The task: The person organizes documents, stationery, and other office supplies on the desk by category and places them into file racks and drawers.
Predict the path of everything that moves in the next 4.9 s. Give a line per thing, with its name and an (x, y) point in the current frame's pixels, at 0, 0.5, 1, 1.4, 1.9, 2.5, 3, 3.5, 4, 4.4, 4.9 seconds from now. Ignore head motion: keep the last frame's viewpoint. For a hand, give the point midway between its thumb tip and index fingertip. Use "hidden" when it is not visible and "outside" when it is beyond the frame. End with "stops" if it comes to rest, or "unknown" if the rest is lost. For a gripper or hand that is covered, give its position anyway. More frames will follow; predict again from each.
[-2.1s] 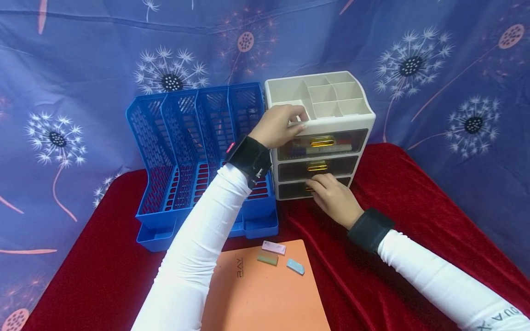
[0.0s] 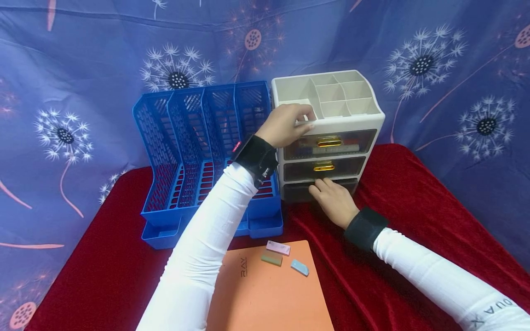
translucent gray drawer with gold handle: (313, 192) (319, 196) (323, 203) (325, 207) (326, 211) stops
light blue eraser: (300, 268) (300, 268) (300, 268) (300, 268) (300, 268) (300, 268) (300, 268) (300, 268) (294, 267) (293, 267) (296, 254)
right hand: (323, 193) (328, 204) (333, 217) (337, 225) (335, 230) (335, 231) (334, 235) (304, 264) (298, 272) (298, 272) (301, 258)

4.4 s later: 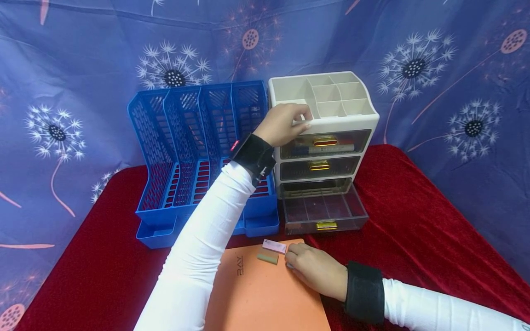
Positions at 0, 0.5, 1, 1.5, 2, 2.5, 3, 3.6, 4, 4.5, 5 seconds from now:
light blue eraser: (290, 265) (293, 252) (312, 212) (327, 201) (326, 205) (325, 207) (325, 211) stops
right hand: (295, 269) (298, 255) (316, 216) (330, 205) (331, 208) (330, 211) (331, 214) (332, 215) (331, 214) (326, 202) (300, 218)

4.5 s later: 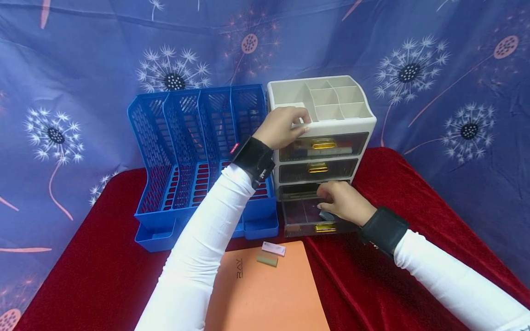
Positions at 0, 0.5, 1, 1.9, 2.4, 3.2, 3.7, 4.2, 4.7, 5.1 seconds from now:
green and orange eraser: (267, 260) (267, 260) (267, 260) (265, 258) (264, 258) (281, 234) (298, 215) (317, 200) (322, 200) (323, 200)
right hand: (324, 204) (299, 220) (280, 258) (269, 262) (270, 262) (288, 237) (307, 217) (326, 202) (332, 202) (332, 203)

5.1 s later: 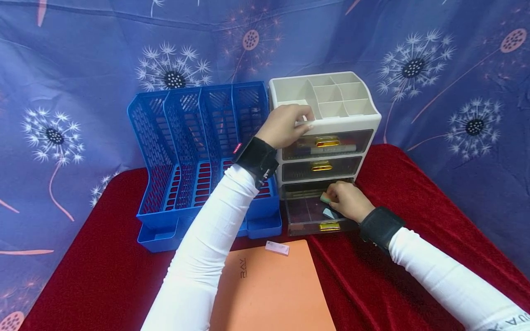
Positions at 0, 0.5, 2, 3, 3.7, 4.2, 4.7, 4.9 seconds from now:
pink eraser: (277, 248) (277, 248) (277, 248) (274, 247) (272, 248) (273, 247) (285, 228) (292, 219)
right hand: (336, 202) (335, 203) (292, 235) (287, 251) (286, 253) (287, 252) (297, 233) (303, 225)

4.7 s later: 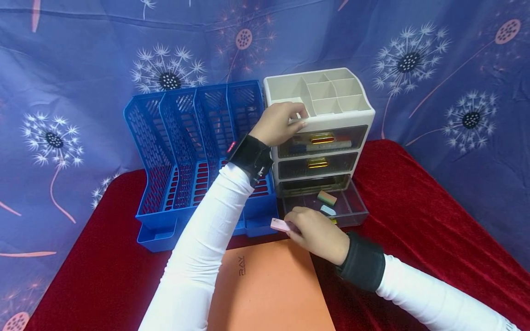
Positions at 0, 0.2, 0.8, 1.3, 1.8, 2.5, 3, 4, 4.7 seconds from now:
pink eraser: (281, 225) (287, 217) (299, 201) (304, 197) (302, 199) (299, 202) (299, 202) (303, 204) (299, 197)
right hand: (292, 230) (298, 222) (310, 206) (315, 201) (315, 203) (313, 206) (314, 208) (313, 203) (321, 227)

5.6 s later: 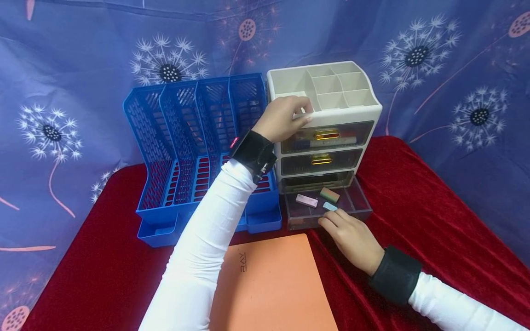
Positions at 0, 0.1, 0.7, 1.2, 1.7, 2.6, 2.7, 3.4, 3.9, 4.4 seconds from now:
translucent gray drawer with gold handle: (326, 205) (327, 205) (324, 200) (321, 194) (319, 189) (315, 184) stops
right hand: (333, 227) (333, 226) (330, 219) (326, 207) (325, 198) (321, 185) stops

